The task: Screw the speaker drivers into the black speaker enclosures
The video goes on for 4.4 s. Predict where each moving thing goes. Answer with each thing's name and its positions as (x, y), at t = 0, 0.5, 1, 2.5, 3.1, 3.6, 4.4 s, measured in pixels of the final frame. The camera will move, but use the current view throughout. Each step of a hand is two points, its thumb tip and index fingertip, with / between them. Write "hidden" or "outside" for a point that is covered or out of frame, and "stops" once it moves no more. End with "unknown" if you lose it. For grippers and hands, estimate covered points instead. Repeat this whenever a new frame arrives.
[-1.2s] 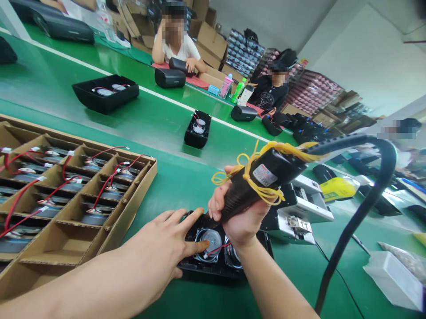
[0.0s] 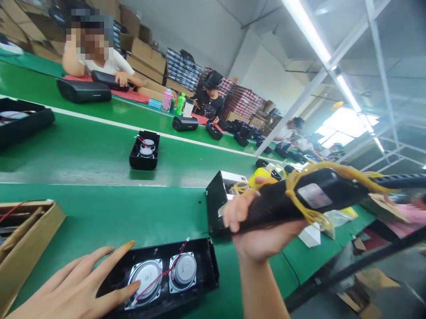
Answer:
black electric screwdriver: (296, 199) (289, 196) (299, 209) (262, 249) (262, 265) (320, 218) (308, 220)
right hand: (316, 214)/(252, 183) (318, 204)/(272, 186) (332, 219)/(275, 191) (274, 266)/(229, 239) (252, 258)/(222, 253) (360, 229)/(302, 196) (346, 232)/(285, 201)

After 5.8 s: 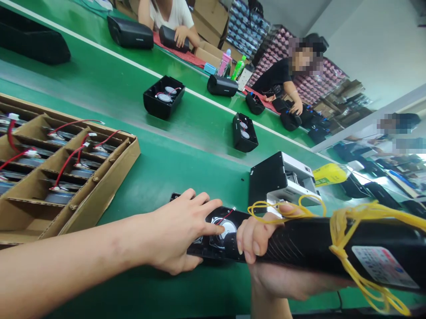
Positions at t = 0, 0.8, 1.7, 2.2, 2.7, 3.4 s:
black electric screwdriver: (326, 244) (286, 246) outside (422, 222) hidden (328, 237)
black speaker enclosure with two drivers: (210, 232) (210, 220) hidden hidden (206, 232) (203, 231)
left hand: (200, 261)/(222, 234) (208, 239)/(220, 233) unknown
right hand: (375, 276)/(283, 208) (268, 180)/(241, 170) outside/(419, 194) outside/(387, 198) unknown

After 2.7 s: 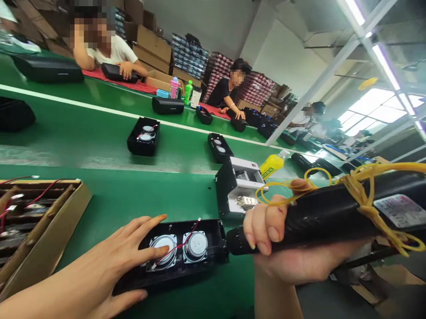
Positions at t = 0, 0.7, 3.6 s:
black electric screwdriver: (326, 217) (234, 221) (318, 213)
left hand: (135, 279)/(164, 249) (140, 284)/(170, 256) (124, 289)/(162, 243)
right hand: (399, 235)/(297, 193) (256, 238)/(205, 208) (416, 230)/(309, 191)

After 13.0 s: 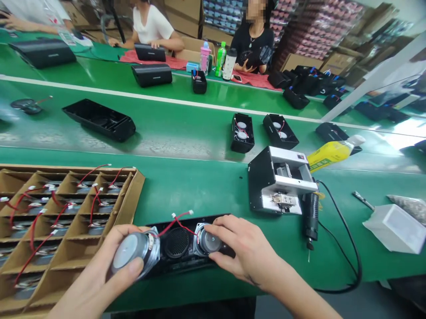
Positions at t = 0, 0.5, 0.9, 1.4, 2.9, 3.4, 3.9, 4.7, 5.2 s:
black speaker enclosure: (100, 121) (100, 121) (100, 121) (100, 121) (100, 121) (100, 121) (100, 121) (147, 117) (157, 137)
silver speaker driver with red wire: hidden (152, 245) (170, 248) (178, 243) (178, 241) (177, 240) hidden hidden hidden
silver speaker driver with red wire: (209, 239) (224, 236) (208, 243) (206, 239) (206, 238) (206, 237) hidden hidden hidden
round black speaker driver: hidden hidden (27, 120) (27, 120) (27, 120) (27, 120) (27, 120) (42, 122) (63, 136)
right hand: (212, 253)/(205, 231) (230, 248)/(224, 226) (216, 257)/(206, 236) (210, 251)/(204, 234) (207, 250)/(203, 233) (207, 249)/(202, 234) (167, 163)/(161, 152) (174, 134)/(170, 134) unknown

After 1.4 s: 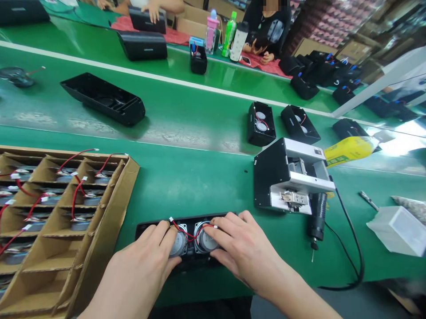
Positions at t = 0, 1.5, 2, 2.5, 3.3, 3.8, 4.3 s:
black speaker enclosure: (103, 98) (103, 98) (103, 98) (103, 98) (144, 95) (156, 122) (172, 157)
round black speaker driver: outside outside outside outside (11, 92) (39, 111) (70, 134)
left hand: (170, 250)/(176, 235) (180, 250)/(176, 233) (176, 256)/(174, 234) (78, 217)/(91, 189) (31, 101)/(16, 93) unknown
right hand: (210, 250)/(205, 232) (208, 249)/(203, 231) (207, 248)/(203, 232) (165, 151)/(158, 137) (173, 118)/(168, 118) unknown

